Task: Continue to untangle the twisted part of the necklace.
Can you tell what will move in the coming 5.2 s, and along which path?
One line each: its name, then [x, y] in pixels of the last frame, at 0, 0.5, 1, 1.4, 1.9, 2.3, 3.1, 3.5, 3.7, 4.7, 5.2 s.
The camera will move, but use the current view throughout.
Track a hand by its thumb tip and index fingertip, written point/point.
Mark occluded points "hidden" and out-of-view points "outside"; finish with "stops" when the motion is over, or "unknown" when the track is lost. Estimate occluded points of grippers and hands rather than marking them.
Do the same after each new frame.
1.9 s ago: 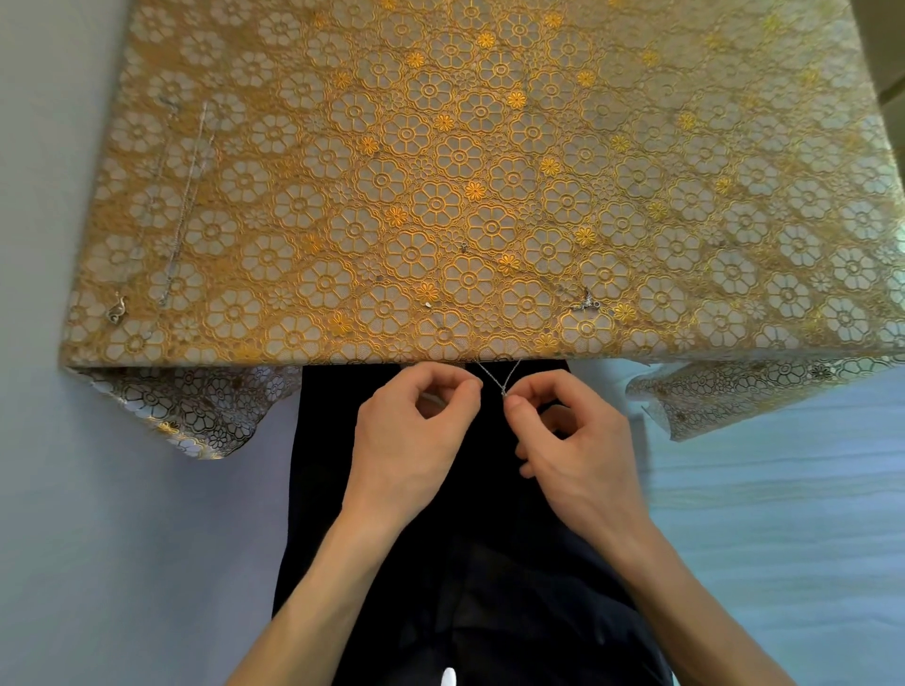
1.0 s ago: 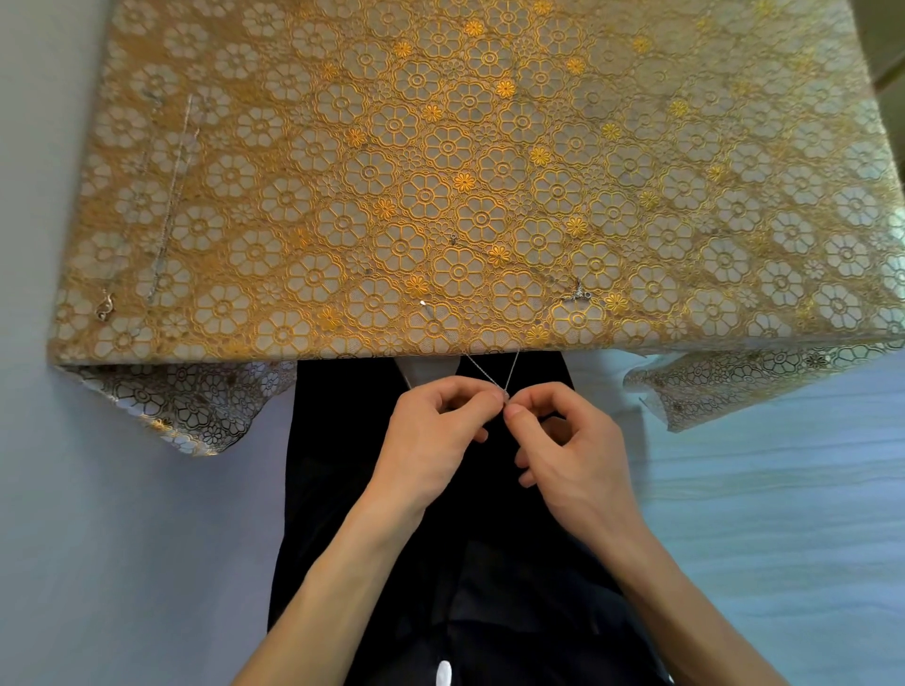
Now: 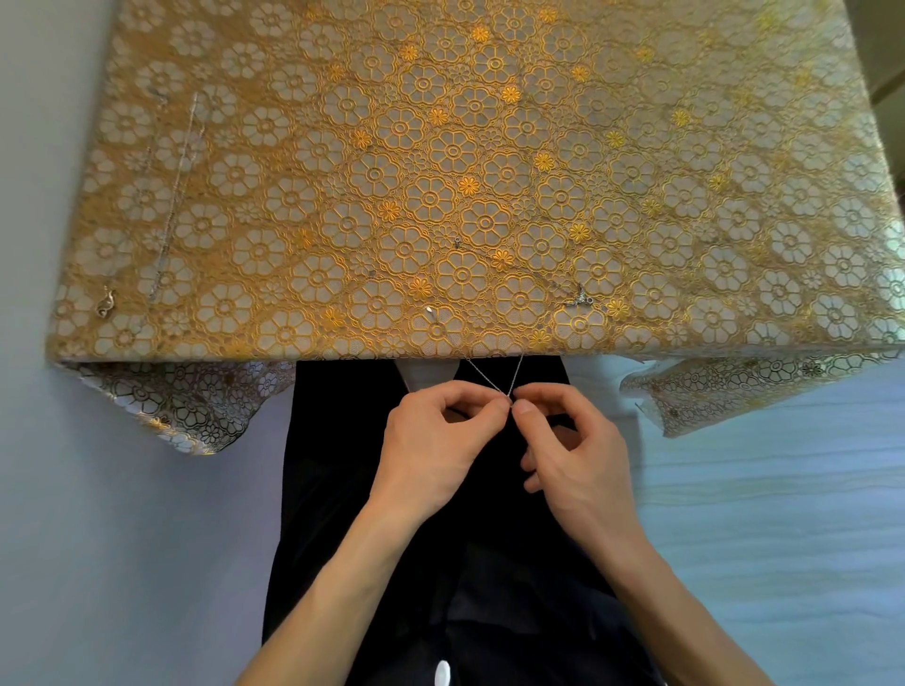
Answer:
thin silver chain necklace with pendant: [515, 376] [518, 378] [515, 376] [517, 377] [523, 368] [520, 373] [523, 371] [520, 375] [517, 376] [536, 380] [548, 385]
left hand: [506, 397]/[509, 403] [503, 400]/[508, 404] [496, 404]/[505, 404] [493, 400]/[501, 402] [514, 386]/[515, 392] [497, 388]/[506, 393] [497, 386]/[515, 396] [491, 386]/[504, 395] [498, 385]/[510, 401] [490, 360]/[499, 369] [493, 369]/[505, 370]
right hand: [518, 401]/[515, 398] [522, 394]/[518, 404] [514, 408]/[501, 399] [509, 400]/[502, 405] [504, 399]/[494, 408] [513, 395]/[506, 407] [507, 395]/[498, 397] [519, 391]/[515, 402] [523, 389]/[510, 406] [585, 367]/[574, 371] [583, 380]/[578, 386]

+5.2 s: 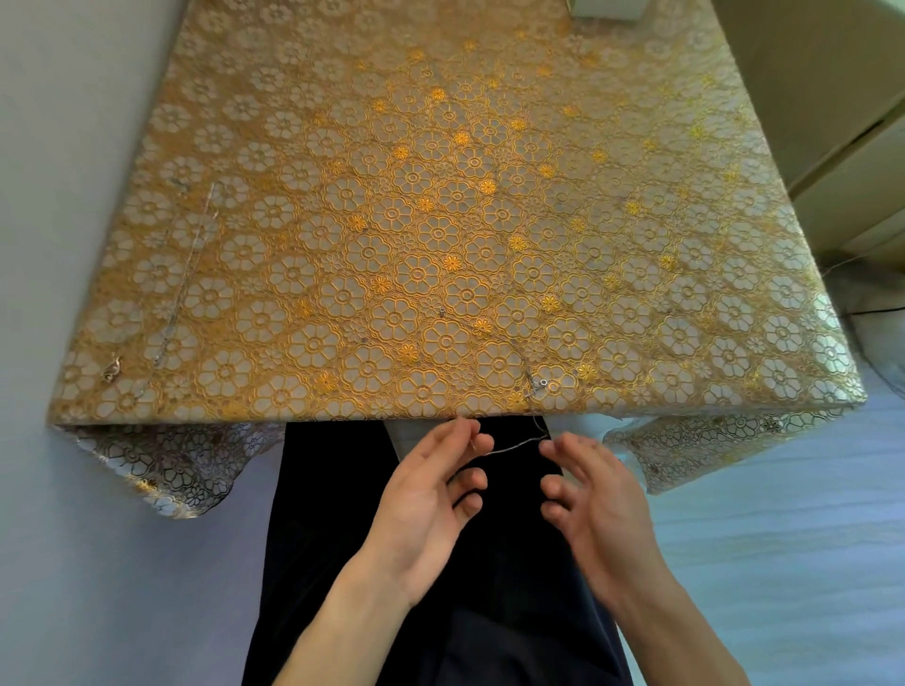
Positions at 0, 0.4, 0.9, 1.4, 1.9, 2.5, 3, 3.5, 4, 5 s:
thin silver chain necklace with pendant: [526, 441] [505, 451] [434, 413] [491, 346] [505, 257] [497, 310] [476, 365] [456, 386] [446, 390] [447, 400]
left hand: [474, 428]/[485, 428] [439, 433]/[453, 425] [307, 390]/[320, 383] [348, 346]/[347, 344] [468, 254]/[457, 191] [474, 292]/[479, 310] [463, 356]/[472, 368] [434, 383]/[445, 387] [430, 393]/[440, 400] [426, 393]/[434, 391]
right hand: [559, 437]/[555, 442] [527, 370]/[548, 365] [538, 363]/[545, 373] [583, 277]/[580, 272] [513, 209]/[507, 206] [510, 283]/[507, 274] [493, 355]/[487, 345] [475, 376]/[474, 367] [455, 396]/[454, 393] [475, 389]/[474, 399]

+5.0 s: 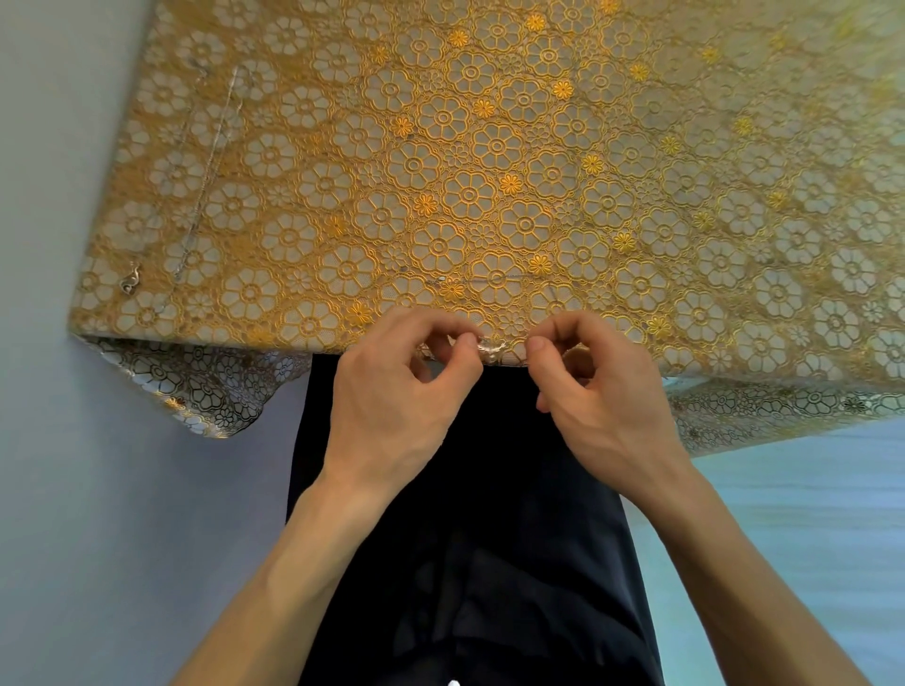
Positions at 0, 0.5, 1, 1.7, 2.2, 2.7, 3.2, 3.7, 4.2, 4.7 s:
thin silver chain necklace with pendant: [496, 348] [498, 346] [522, 297] [516, 307] [519, 302] [517, 312] [517, 313] [509, 321] [510, 335] [511, 337]
left hand: [473, 338]/[483, 337] [485, 339]/[496, 331] [493, 294]/[494, 287] [493, 311]/[499, 305] [494, 316]/[503, 304] [486, 318]/[494, 308] [484, 322]/[493, 311] [470, 373]/[467, 372] [489, 379]/[498, 379] [490, 372]/[495, 374]
right hand: [528, 339]/[528, 350] [507, 335]/[461, 366] [547, 289]/[545, 297] [512, 320]/[511, 324] [509, 310]/[506, 327] [506, 326]/[487, 332] [501, 329]/[489, 334] [503, 354]/[497, 362] [506, 378]/[498, 388] [505, 373]/[499, 387]

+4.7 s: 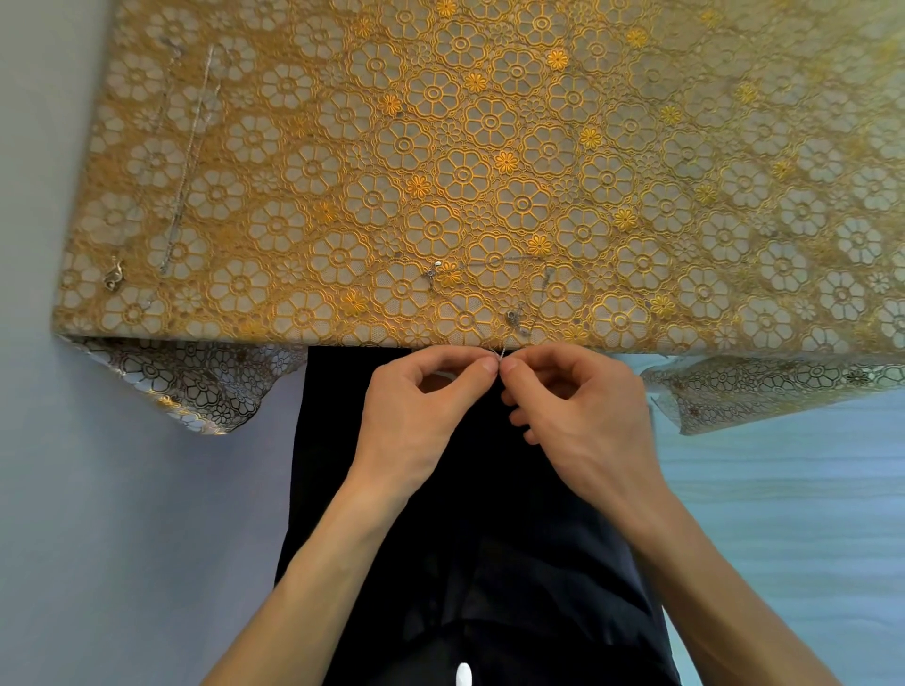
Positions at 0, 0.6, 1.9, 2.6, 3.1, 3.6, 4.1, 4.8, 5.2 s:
right hand: [507, 359]/[501, 373] [506, 367]/[501, 379] [504, 358]/[509, 375] [512, 363]/[510, 376] [507, 360]/[509, 374] [512, 359]/[511, 358] [506, 366]/[510, 377] [504, 368]/[502, 377] [509, 373]/[508, 382]

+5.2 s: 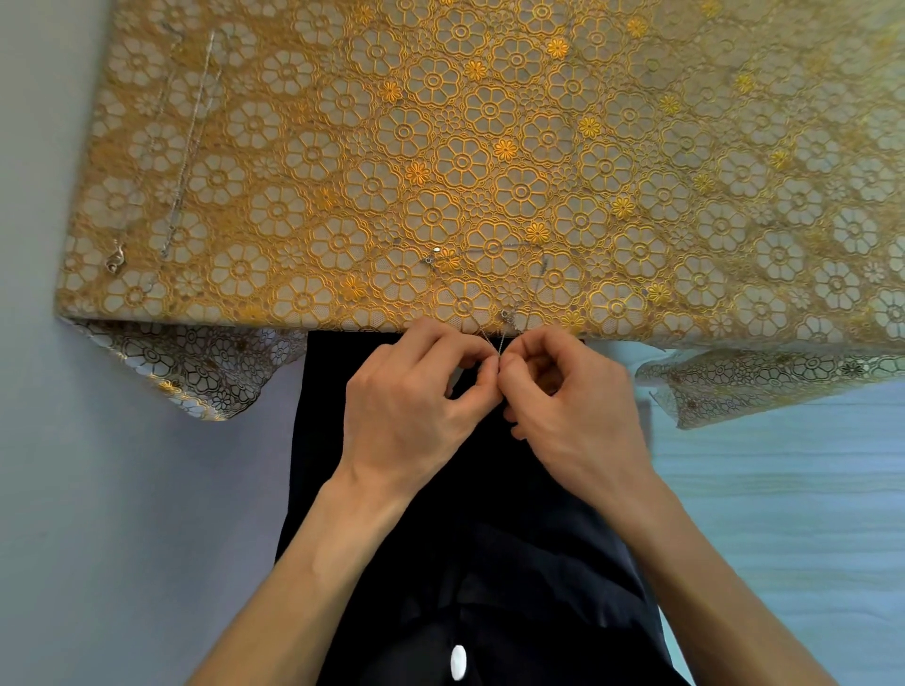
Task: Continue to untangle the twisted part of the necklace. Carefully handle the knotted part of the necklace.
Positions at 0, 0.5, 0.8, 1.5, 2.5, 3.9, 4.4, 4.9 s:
thin silver chain necklace with pendant: [505, 318] [506, 335] [505, 344] [515, 322] [520, 307] [519, 266] outside outside
left hand: [486, 345]/[483, 350] [483, 343]/[482, 344] [496, 352]/[494, 356] [501, 334]/[502, 342] [508, 320]/[502, 322] [493, 254]/[492, 266] outside outside
right hand: [505, 357]/[505, 366] [499, 350]/[498, 364] [510, 351]/[514, 361] [515, 336]/[514, 338] [515, 327]/[513, 340] [531, 264]/[525, 286] outside outside

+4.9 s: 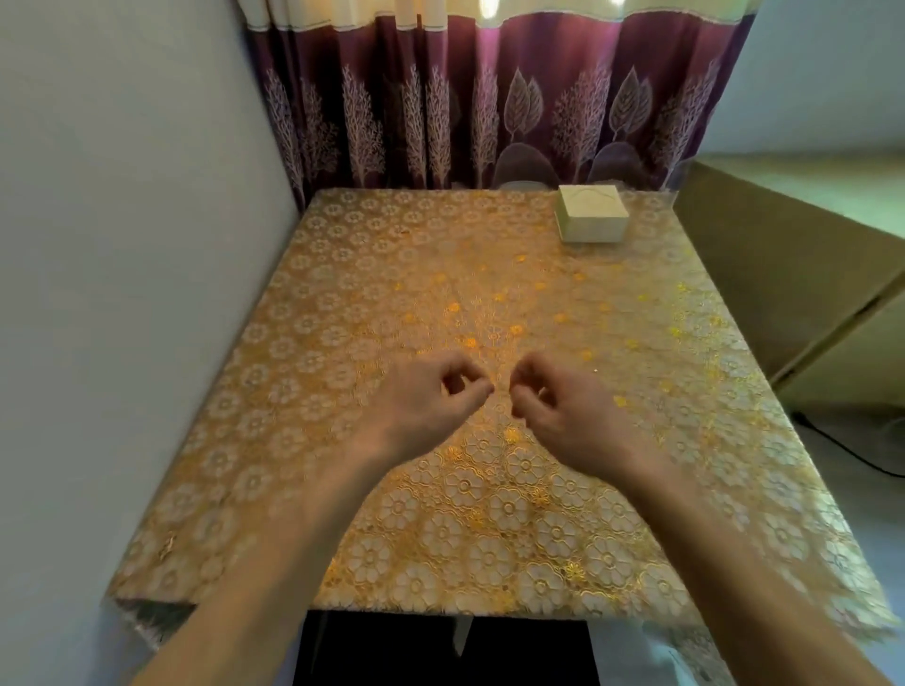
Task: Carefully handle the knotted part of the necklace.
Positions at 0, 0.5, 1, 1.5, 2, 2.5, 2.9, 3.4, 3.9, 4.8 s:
thin silver chain necklace with pendant: [503, 392] [460, 526] [468, 507] [467, 520] [463, 512] [462, 523] [469, 532] [468, 540] stops
left hand: [493, 381]/[489, 388] [417, 544]/[416, 537] [398, 549]/[396, 539] [397, 544]/[396, 536] [392, 534]/[395, 524] [416, 583]/[415, 589] [422, 602]/[428, 603] [425, 606]/[431, 598] [422, 606]/[429, 601] [430, 616]/[435, 616]
right hand: [512, 386]/[512, 395] [462, 549]/[468, 530] [466, 552]/[473, 547] [444, 566]/[448, 549] [432, 561]/[434, 558] [437, 575]/[438, 568] [443, 595]/[441, 590] [441, 599]/[438, 591] [439, 602]/[437, 592] [443, 613]/[444, 610]

